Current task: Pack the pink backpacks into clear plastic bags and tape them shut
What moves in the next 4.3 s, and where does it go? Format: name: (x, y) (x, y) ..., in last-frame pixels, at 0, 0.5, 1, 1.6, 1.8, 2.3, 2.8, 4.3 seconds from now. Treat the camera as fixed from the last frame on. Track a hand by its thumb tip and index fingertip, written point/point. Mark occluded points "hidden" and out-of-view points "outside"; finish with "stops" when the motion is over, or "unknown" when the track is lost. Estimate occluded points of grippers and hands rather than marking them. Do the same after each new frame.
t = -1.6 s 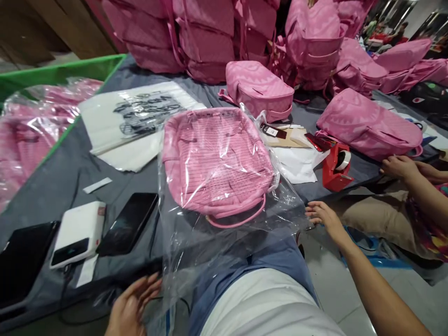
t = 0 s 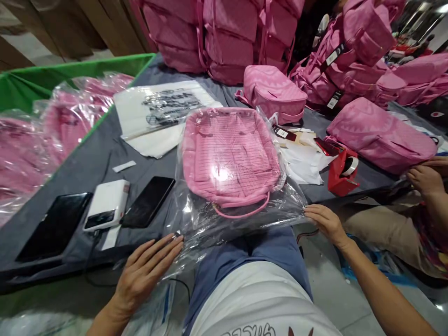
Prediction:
pink backpack in clear plastic bag: (230, 159) (234, 162) (234, 160) (235, 164) (236, 165) (238, 163) (234, 164) (226, 164)
left hand: (165, 257)/(181, 248) (163, 210)/(174, 215) (247, 211)/(235, 201) (237, 196)/(236, 201) (243, 220)/(237, 207) (237, 196)/(234, 206) (237, 196)/(230, 207) (229, 194)/(228, 200)
right hand: (311, 219)/(304, 217) (304, 182)/(299, 189) (304, 182)/(299, 188) (310, 184)/(306, 191) (310, 184)/(306, 191) (313, 184)/(308, 193) (304, 182)/(304, 193) (331, 183)/(337, 197)

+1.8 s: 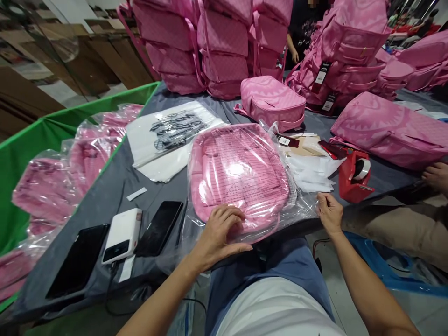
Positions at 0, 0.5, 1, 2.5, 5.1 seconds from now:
pink backpack in clear plastic bag: (239, 181) (241, 178) (237, 180) (229, 181) (235, 181)
left hand: (251, 243)/(243, 228) (242, 217)/(240, 227) (242, 217)/(236, 228) (235, 213)/(234, 218) (207, 219)/(207, 221)
right hand: (318, 193)/(315, 200) (321, 195)/(318, 203) (311, 192)/(313, 202) (341, 190)/(350, 205) (372, 177)/(366, 186)

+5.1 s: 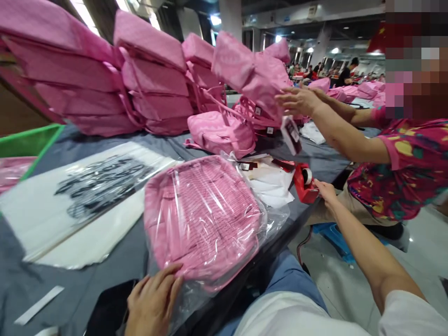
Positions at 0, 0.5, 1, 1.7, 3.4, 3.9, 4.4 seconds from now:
pink backpack in clear plastic bag: (203, 220) (204, 218) (199, 222) (215, 206) (218, 208) (220, 218) hidden
left hand: (179, 282)/(179, 283) (179, 281)/(181, 279) (179, 284)/(182, 282) (180, 269)/(188, 269) (174, 234)/(179, 237) (179, 317)/(157, 274) (150, 282)/(158, 276)
right hand: (312, 179)/(312, 186) (308, 181)/(312, 186) (304, 197)/(312, 205) (198, 267)/(199, 259) (261, 231)/(260, 221) unknown

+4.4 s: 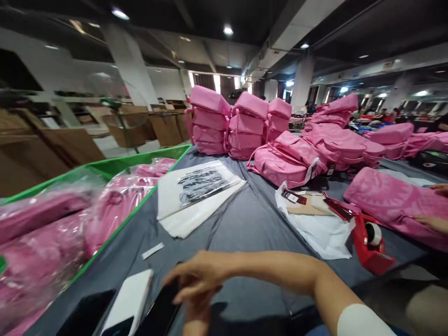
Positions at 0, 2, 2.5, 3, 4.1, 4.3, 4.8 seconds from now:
pink patterned backpack: (300, 151) (301, 254) (261, 289) (257, 291) (256, 284) (253, 274) (257, 255)
left hand: (211, 277)/(214, 276) (256, 241)/(239, 229) (219, 256)/(202, 243) (188, 206)/(180, 211) (211, 195)/(206, 205) (228, 205)/(223, 204) (267, 203)/(268, 196)

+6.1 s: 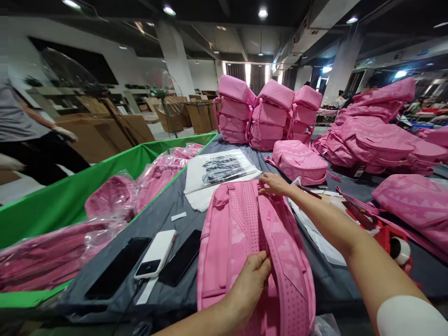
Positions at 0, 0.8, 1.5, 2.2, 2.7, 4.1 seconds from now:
pink patterned backpack: (253, 257) (257, 258) (259, 273) (259, 254) (262, 249) (258, 234)
left hand: (286, 265)/(283, 277) (241, 197)/(240, 188) (244, 204)/(242, 201) (265, 212)/(260, 200) (265, 208)/(262, 197) (265, 261)/(265, 259)
right hand: (259, 193)/(261, 186) (267, 198)/(266, 190) (264, 204)/(267, 200) (276, 189)/(272, 181) (275, 192)/(271, 184) (254, 297)/(254, 298)

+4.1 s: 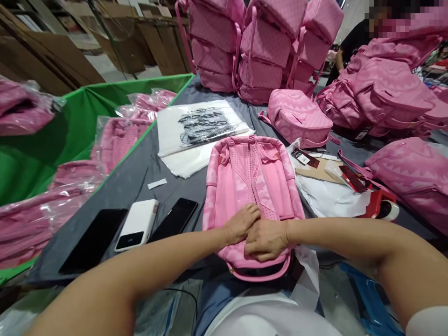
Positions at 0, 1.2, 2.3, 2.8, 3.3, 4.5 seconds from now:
pink patterned backpack: (252, 201) (249, 222) (260, 202) (257, 201) (253, 200) (249, 233)
clear plastic bag with black print: (202, 125) (202, 125) (202, 125) (200, 123) (197, 124) (218, 163)
left hand: (260, 225)/(260, 223) (250, 178)/(245, 160) (258, 181)/(258, 169) unknown
right hand: (250, 258)/(250, 258) (250, 177)/(248, 166) (192, 155)/(196, 150) (193, 162)/(194, 158) (216, 101)/(218, 108) (206, 189)/(196, 185)

